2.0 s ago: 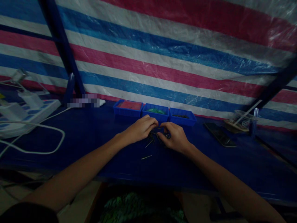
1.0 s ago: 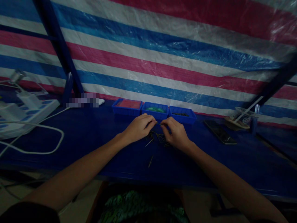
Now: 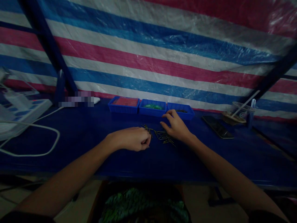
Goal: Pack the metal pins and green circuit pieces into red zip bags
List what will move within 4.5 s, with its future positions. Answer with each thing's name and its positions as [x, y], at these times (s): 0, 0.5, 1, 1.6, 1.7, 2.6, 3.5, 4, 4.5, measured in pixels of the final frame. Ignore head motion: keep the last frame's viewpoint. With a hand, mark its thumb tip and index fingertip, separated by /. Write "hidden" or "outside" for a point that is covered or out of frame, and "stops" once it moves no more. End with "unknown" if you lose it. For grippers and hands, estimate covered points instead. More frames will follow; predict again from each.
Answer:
thin metal pin: [154, 141] [156, 123] [156, 123] [157, 123] [157, 123] [157, 125] [166, 115] [164, 117] [161, 120]
left hand: [146, 145]/[146, 149] [156, 122]/[155, 125] [154, 122]/[153, 120] [155, 122]/[153, 122] [155, 122]/[153, 122] [156, 125]/[156, 123] unknown
right hand: [162, 123]/[162, 116] [152, 133]/[154, 133] [157, 128]/[160, 133] [158, 126]/[160, 134] [158, 127]/[160, 134] [159, 126]/[164, 134] [170, 114]/[169, 120] [168, 116]/[168, 122] [166, 118]/[167, 125]

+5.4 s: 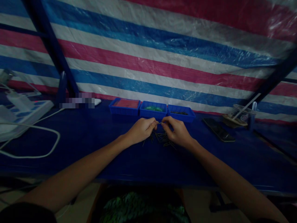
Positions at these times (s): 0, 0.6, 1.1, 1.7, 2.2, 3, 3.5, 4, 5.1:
pile of metal pins: [161, 138] [161, 138] [163, 134] [160, 135] [151, 129] [157, 132] stops
thin metal pin: hidden hidden hidden hidden hidden hidden [155, 121] [164, 113] hidden
left hand: [158, 122]/[156, 130] [148, 125]/[146, 119] [159, 139]/[160, 124] [163, 127]/[162, 119] [150, 121]/[154, 124] [146, 124]/[146, 127] [152, 121]/[153, 122] [148, 120]/[153, 120] [153, 120]/[155, 120]
right hand: [162, 125]/[161, 125] [202, 104]/[201, 104] [163, 139]/[161, 119] [153, 143]/[154, 117] [148, 135]/[146, 118] [154, 124]/[154, 116] [157, 122]/[156, 123] [167, 114]/[166, 116] [158, 121]/[158, 125]

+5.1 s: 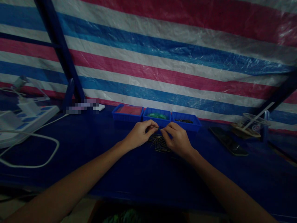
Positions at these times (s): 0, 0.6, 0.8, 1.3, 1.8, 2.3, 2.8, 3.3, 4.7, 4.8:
thin metal pin: hidden hidden [157, 131] [159, 128] [179, 121] hidden hidden hidden hidden hidden
left hand: [157, 129]/[158, 129] [153, 133]/[153, 134] [153, 130]/[153, 133] [157, 128]/[157, 131] [146, 136]/[146, 138] [155, 131]/[157, 134] [157, 129]/[158, 132] [154, 138]/[153, 137] [155, 136]/[148, 138] [152, 142]/[146, 141]
right hand: [162, 131]/[162, 134] [180, 118]/[183, 115] [165, 129]/[165, 126] [161, 130]/[161, 132] [183, 118]/[186, 115] [159, 135]/[157, 135] [161, 131]/[161, 133] [175, 124]/[179, 115] [179, 119]/[179, 119] [187, 116]/[188, 113]

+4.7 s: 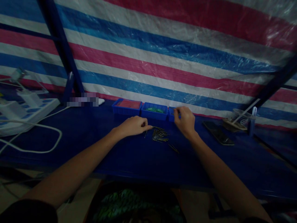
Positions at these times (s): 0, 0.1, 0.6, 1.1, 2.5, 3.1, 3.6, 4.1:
thin metal pin: hidden hidden [154, 129] [159, 119] hidden hidden hidden hidden
left hand: [152, 128]/[146, 130] [149, 133]/[144, 132] [153, 128]/[151, 131] [152, 124]/[150, 129] [151, 130]/[150, 129] [154, 123]/[156, 119] [153, 123]/[154, 125] [149, 128]/[149, 129]
right hand: [174, 112]/[174, 113] [181, 111]/[183, 108] [154, 130]/[153, 128] [165, 118]/[164, 120] [178, 112]/[180, 108] [156, 126]/[154, 125] [161, 119]/[161, 119] [162, 120]/[162, 116]

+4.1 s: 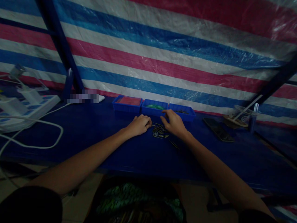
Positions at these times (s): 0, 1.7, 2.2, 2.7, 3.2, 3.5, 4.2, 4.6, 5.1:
thin metal pin: hidden [153, 125] [156, 123] [156, 120] [156, 120] [159, 119] [156, 119] [177, 104] hidden
left hand: [149, 125]/[150, 126] [150, 125]/[151, 126] [153, 124]/[157, 118] [153, 120]/[157, 114] [154, 118]/[159, 112] [156, 119]/[158, 119] [154, 120]/[157, 121] [153, 120]/[156, 116] [154, 127]/[156, 125]
right hand: [163, 117]/[163, 112] [157, 127]/[155, 124] unknown

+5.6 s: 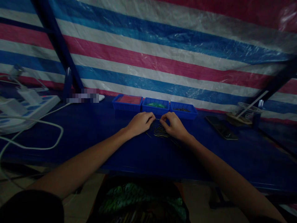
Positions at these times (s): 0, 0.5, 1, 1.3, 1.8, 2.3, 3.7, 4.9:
left hand: [155, 118]/[156, 121] [156, 121]/[158, 120] [155, 119]/[159, 117] [155, 119]/[157, 119] [155, 121]/[158, 122] [157, 121]/[159, 119] [157, 120]/[157, 122] [156, 127]/[155, 127]
right hand: [162, 120]/[162, 122] [162, 118]/[162, 121] [161, 120]/[161, 120] [162, 119]/[163, 122] [163, 120]/[164, 123] [176, 109]/[176, 113] [163, 121]/[162, 120] [166, 130]/[164, 131]

